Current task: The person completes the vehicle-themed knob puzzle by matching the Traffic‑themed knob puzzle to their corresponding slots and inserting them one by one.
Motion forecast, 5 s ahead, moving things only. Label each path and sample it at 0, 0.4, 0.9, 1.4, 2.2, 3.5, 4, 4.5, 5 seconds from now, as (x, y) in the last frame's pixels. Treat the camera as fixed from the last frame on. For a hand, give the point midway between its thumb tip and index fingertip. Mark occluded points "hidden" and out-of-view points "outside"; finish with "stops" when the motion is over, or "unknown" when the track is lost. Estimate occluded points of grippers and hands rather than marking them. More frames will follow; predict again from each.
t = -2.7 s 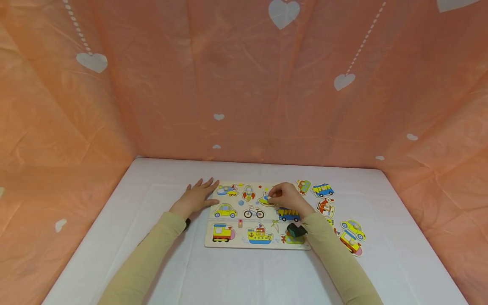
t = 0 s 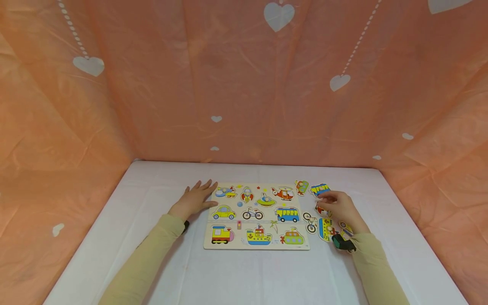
red helicopter puzzle piece: (323, 208) (323, 207) (323, 207) (323, 207) (322, 204) (312, 199) (299, 196) (291, 196) (287, 195)
right hand: (315, 202) (321, 204) (322, 206) (322, 206) (319, 203) (310, 199) (298, 197) (289, 195) (284, 195)

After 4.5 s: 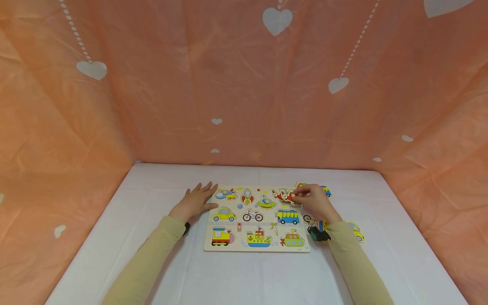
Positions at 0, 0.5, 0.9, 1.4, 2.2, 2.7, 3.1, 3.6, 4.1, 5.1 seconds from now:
right hand: (289, 197) (284, 197) (283, 197) (282, 196) (280, 194) (280, 195) (288, 197) (307, 201) (327, 208) (351, 227)

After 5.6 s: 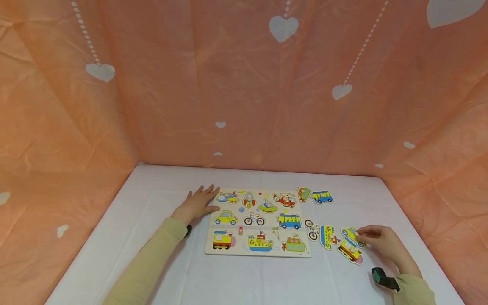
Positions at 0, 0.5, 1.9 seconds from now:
yellow car puzzle piece: (354, 237) (354, 235) (311, 217)
right hand: (353, 237) (352, 234) (309, 215)

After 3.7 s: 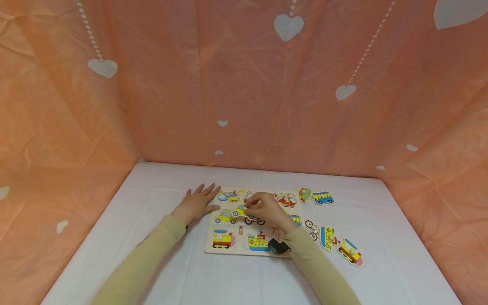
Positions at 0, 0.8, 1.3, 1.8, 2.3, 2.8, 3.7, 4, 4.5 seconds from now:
yellow car puzzle piece: (243, 212) (229, 218) (227, 218) stops
right hand: (241, 211) (227, 214) (224, 215) (223, 215) (222, 215) (222, 216) (223, 216) (230, 214) unknown

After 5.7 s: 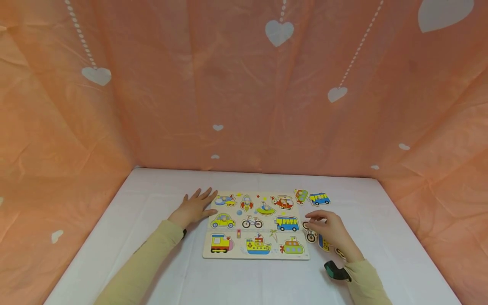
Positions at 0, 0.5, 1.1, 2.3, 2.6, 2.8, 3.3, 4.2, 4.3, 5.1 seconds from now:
bicycle puzzle piece: (310, 231) (310, 231) (310, 232) (288, 217) (279, 218) (273, 216) (262, 216) (253, 222) stops
right hand: (302, 221) (312, 229) (308, 230) (284, 217) (275, 216) (269, 216) (258, 214) (249, 222) stops

